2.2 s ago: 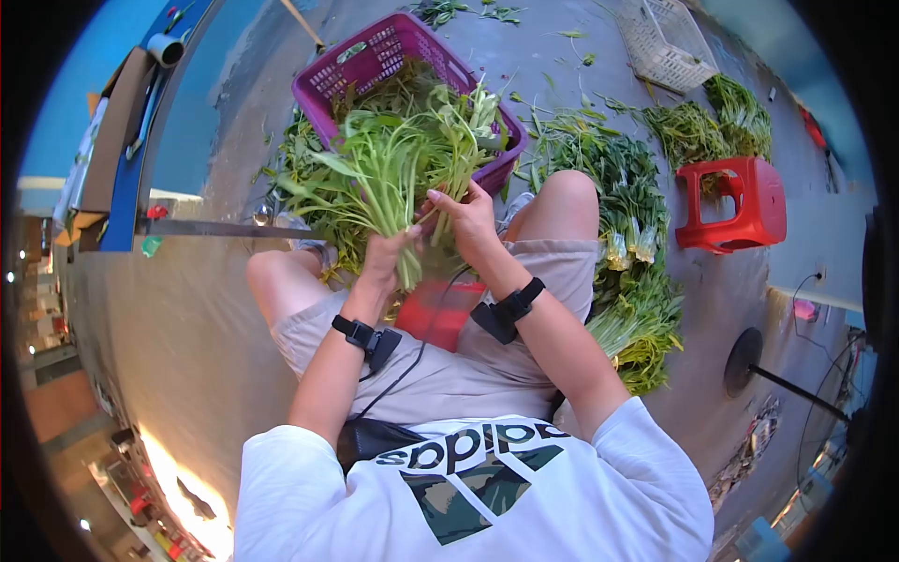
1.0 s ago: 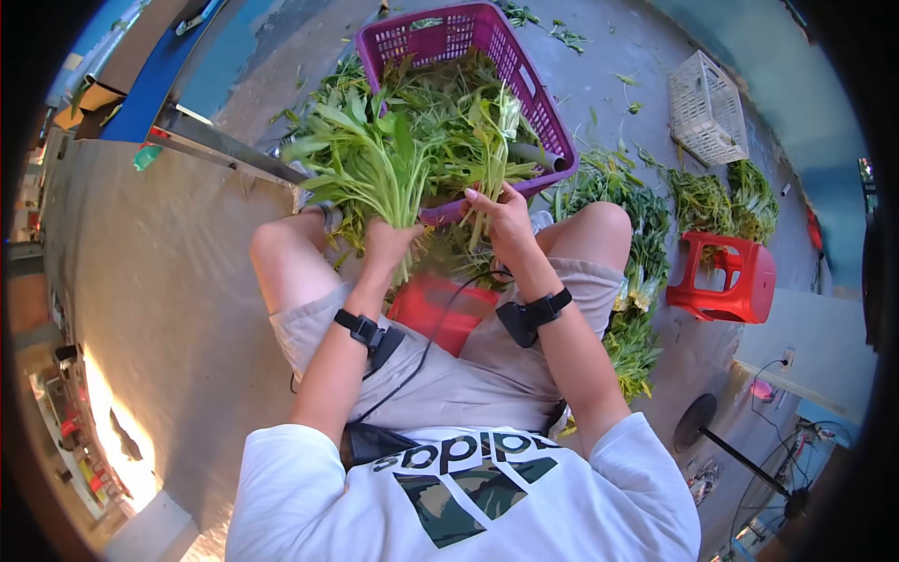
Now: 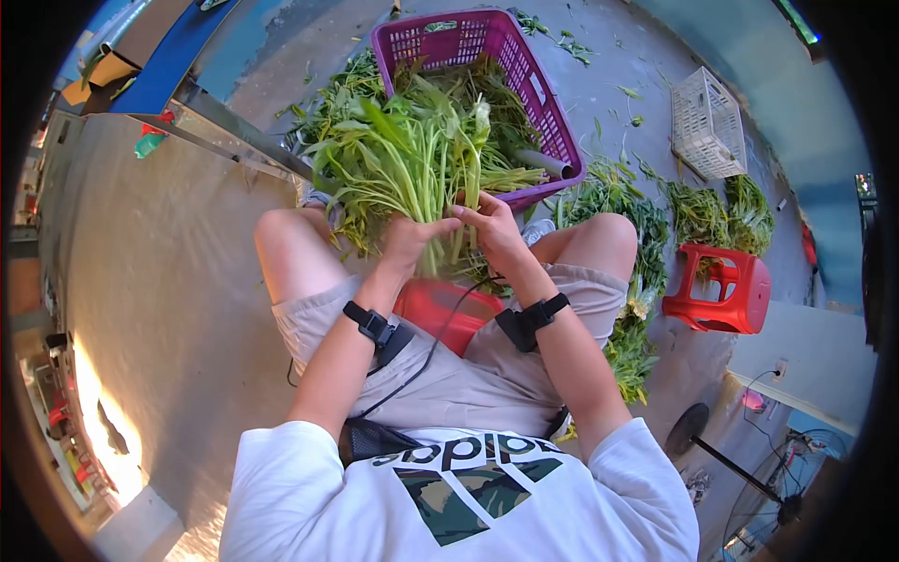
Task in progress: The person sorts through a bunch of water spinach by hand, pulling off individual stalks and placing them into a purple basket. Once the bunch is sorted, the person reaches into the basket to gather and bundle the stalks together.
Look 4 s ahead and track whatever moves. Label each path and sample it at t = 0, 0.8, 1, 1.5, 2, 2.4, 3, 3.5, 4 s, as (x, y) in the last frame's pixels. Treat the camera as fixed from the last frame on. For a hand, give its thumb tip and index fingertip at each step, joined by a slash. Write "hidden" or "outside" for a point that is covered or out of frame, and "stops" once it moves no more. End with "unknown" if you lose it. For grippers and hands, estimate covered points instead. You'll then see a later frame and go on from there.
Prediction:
large bunch of water spinach: (396, 169) (391, 167) (391, 164) (331, 163) (376, 166) (379, 166) (360, 181) (378, 169) (384, 172)
small handful of water spinach: (468, 166) (467, 168) (459, 176) (467, 169) (457, 172) (458, 174) (457, 166) (450, 170) (449, 173)
left hand: (454, 223)/(449, 205) (435, 205)/(432, 196) (437, 206)/(435, 197) (389, 187)/(381, 183) (427, 205)/(422, 198) (428, 205)/(423, 197) (407, 198)/(406, 192) (434, 212)/(429, 198) (441, 221)/(439, 206)
right hand: (458, 207)/(455, 201) (451, 212)/(455, 210) (443, 220)/(446, 219) (459, 210)/(457, 211) (447, 213)/(442, 211) (445, 216)/(439, 218) (450, 212)/(446, 208) (445, 220)/(442, 221) (448, 226)/(446, 229)

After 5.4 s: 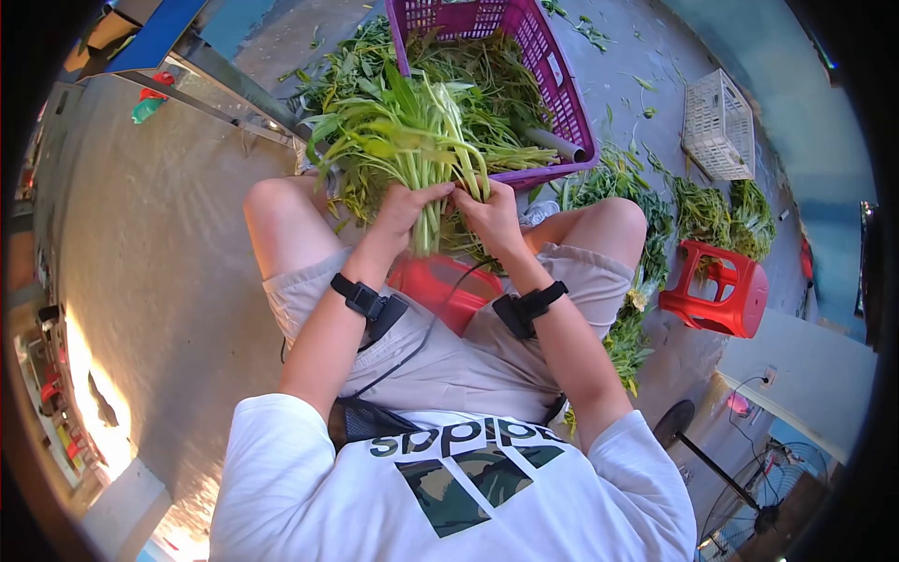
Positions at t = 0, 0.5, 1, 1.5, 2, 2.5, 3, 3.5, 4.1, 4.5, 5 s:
large bunch of water spinach: (398, 146) (385, 136) (344, 144) (382, 141) (372, 141) (386, 143) (407, 142) (408, 139) (397, 136) (397, 133) (409, 127)
small handful of water spinach: (461, 148) (469, 144) (511, 143) (494, 140) (523, 146) (496, 144) (495, 142) (477, 142) (464, 141) (491, 133) (518, 138)
left hand: (449, 187)/(447, 176) (431, 173)/(434, 169) (393, 153)/(389, 147) (434, 173)/(432, 163) (419, 162)/(419, 159) (447, 187)/(438, 174) (459, 199)/(454, 182) (452, 193)/(447, 173) (441, 180)/(439, 165) (441, 184)/(438, 170) (446, 194)/(441, 174)
right hand: (453, 190)/(452, 190) (467, 186)/(453, 176) (492, 169)/(485, 166) (470, 176)/(464, 176) (495, 161)/(478, 166) (478, 167)/(467, 173) (464, 178)/(463, 170) (453, 196)/(451, 182) (441, 204)/(442, 202) (491, 165)/(470, 187) (471, 179)/(466, 180)

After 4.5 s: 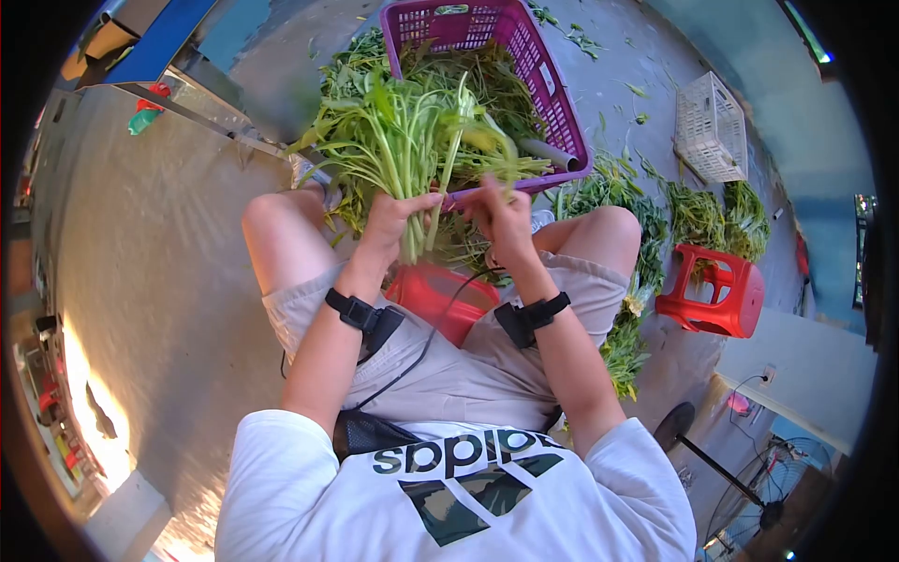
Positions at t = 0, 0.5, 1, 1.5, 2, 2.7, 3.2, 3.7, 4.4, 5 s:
large bunch of water spinach: (393, 148) (405, 142) (417, 149) (377, 142) (400, 138) (365, 148) (377, 144) (333, 171) (369, 151) (356, 146)
small handful of water spinach: (486, 146) (513, 150) (487, 152) (485, 179) (498, 151) (450, 163) (451, 165) (497, 139) (460, 168) (479, 157)
left hand: (438, 198)/(434, 184) (442, 208)/(438, 188) (446, 225)/(444, 200) (416, 193)/(417, 181) (440, 204)/(434, 187) (427, 189)/(415, 168) (432, 194)/(424, 173) (390, 186)/(386, 180) (435, 190)/(426, 170) (418, 186)/(406, 176)
right hand: (486, 178)/(466, 200) (467, 192)/(462, 193) (456, 213)/(454, 217) (479, 213)/(489, 238) (474, 193)/(475, 186) (447, 216)/(443, 204) (441, 223)/(436, 212) (498, 185)/(486, 174) (455, 210)/(448, 210) (474, 195)/(465, 191)

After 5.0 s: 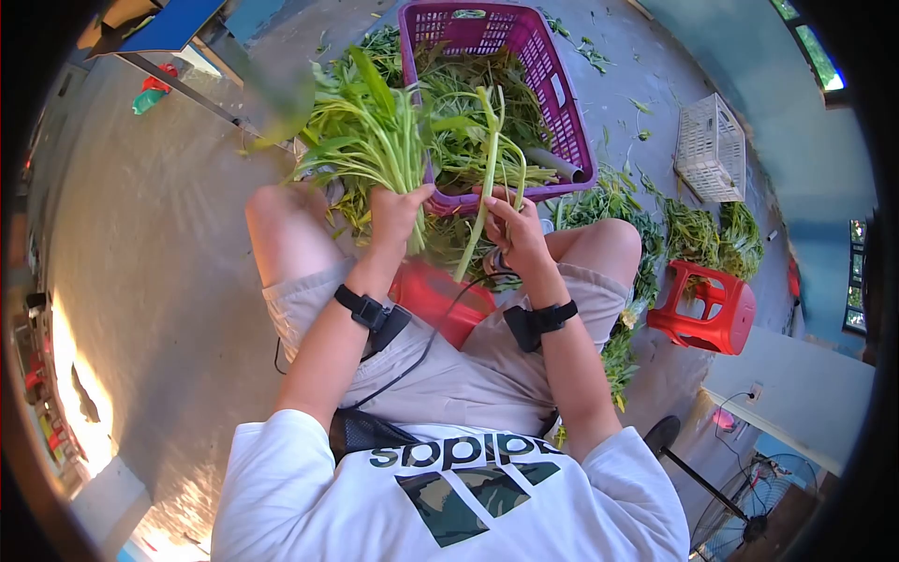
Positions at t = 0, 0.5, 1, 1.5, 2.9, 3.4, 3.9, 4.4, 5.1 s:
large bunch of water spinach: (372, 140) (418, 139) (405, 152) (412, 153) (362, 155) (370, 149) (401, 149) (412, 164) (370, 165)
small handful of water spinach: (494, 162) (505, 158) (514, 157) (499, 166) (488, 170) (478, 160) (458, 174) (462, 186) (549, 178)
left hand: (432, 186)/(420, 175) (464, 201)/(458, 186) (457, 203)/(450, 187) (467, 209)/(457, 189) (426, 185)/(417, 177) (438, 184)/(427, 176) (458, 199)/(452, 189) (459, 206)/(459, 201) (429, 190)/(421, 183)
right hand: (488, 199)/(478, 194) (492, 193)/(489, 187) (493, 189)/(482, 189) (505, 181)/(484, 173) (509, 183)/(500, 186) (496, 192)/(480, 194) (467, 206)/(458, 190) (470, 209)/(456, 195) (542, 186)/(535, 185)

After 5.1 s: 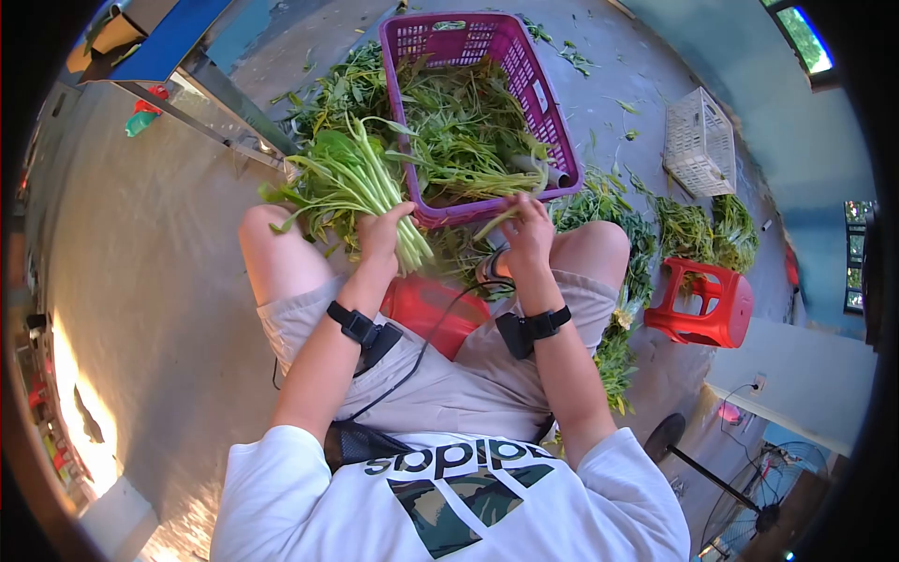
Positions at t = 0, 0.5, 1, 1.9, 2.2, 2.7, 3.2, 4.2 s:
large bunch of water spinach: (354, 183) (416, 168) (362, 133) (352, 141) (349, 144) (346, 142) (350, 139) (382, 174)
leafy water spinach stalk: hidden hidden hidden hidden (468, 147) (468, 66) (458, 126) (492, 196)
left hand: (412, 205)/(404, 198) (457, 233)/(452, 213) (398, 175)/(392, 166) unknown
right hand: (524, 193)/(517, 193) (457, 214)/(453, 206) (525, 135)/(521, 138) (504, 150)/(504, 153) (503, 155)/(503, 154) (536, 93)/(528, 99) (488, 201)/(473, 193) (457, 241)/(466, 257)

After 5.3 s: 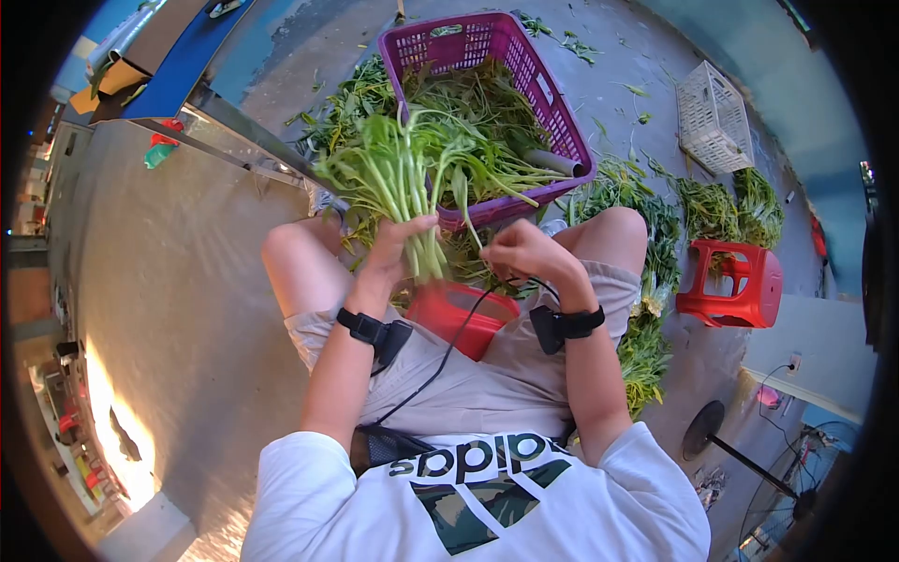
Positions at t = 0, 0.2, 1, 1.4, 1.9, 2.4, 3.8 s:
large bunch of water spinach: (396, 180) (390, 176) (377, 171) (354, 162) (348, 170) (350, 169) (398, 173)
broad-leaved water spinach stalk: hidden hidden hidden (483, 169) (503, 141) (517, 143) (458, 183)
left hand: (432, 220)/(431, 206) (435, 218)/(432, 206) (419, 203)/(414, 193) (398, 181)/(391, 174) (398, 184)/(393, 178) (397, 186)/(392, 180) (446, 216)/(440, 199)
right hand: (482, 257)/(503, 272) (464, 242)/(477, 248) (500, 179)/(500, 170) (512, 198)/(511, 190) (549, 152)/(550, 144) (561, 164)/(563, 163) (451, 239)/(445, 244)

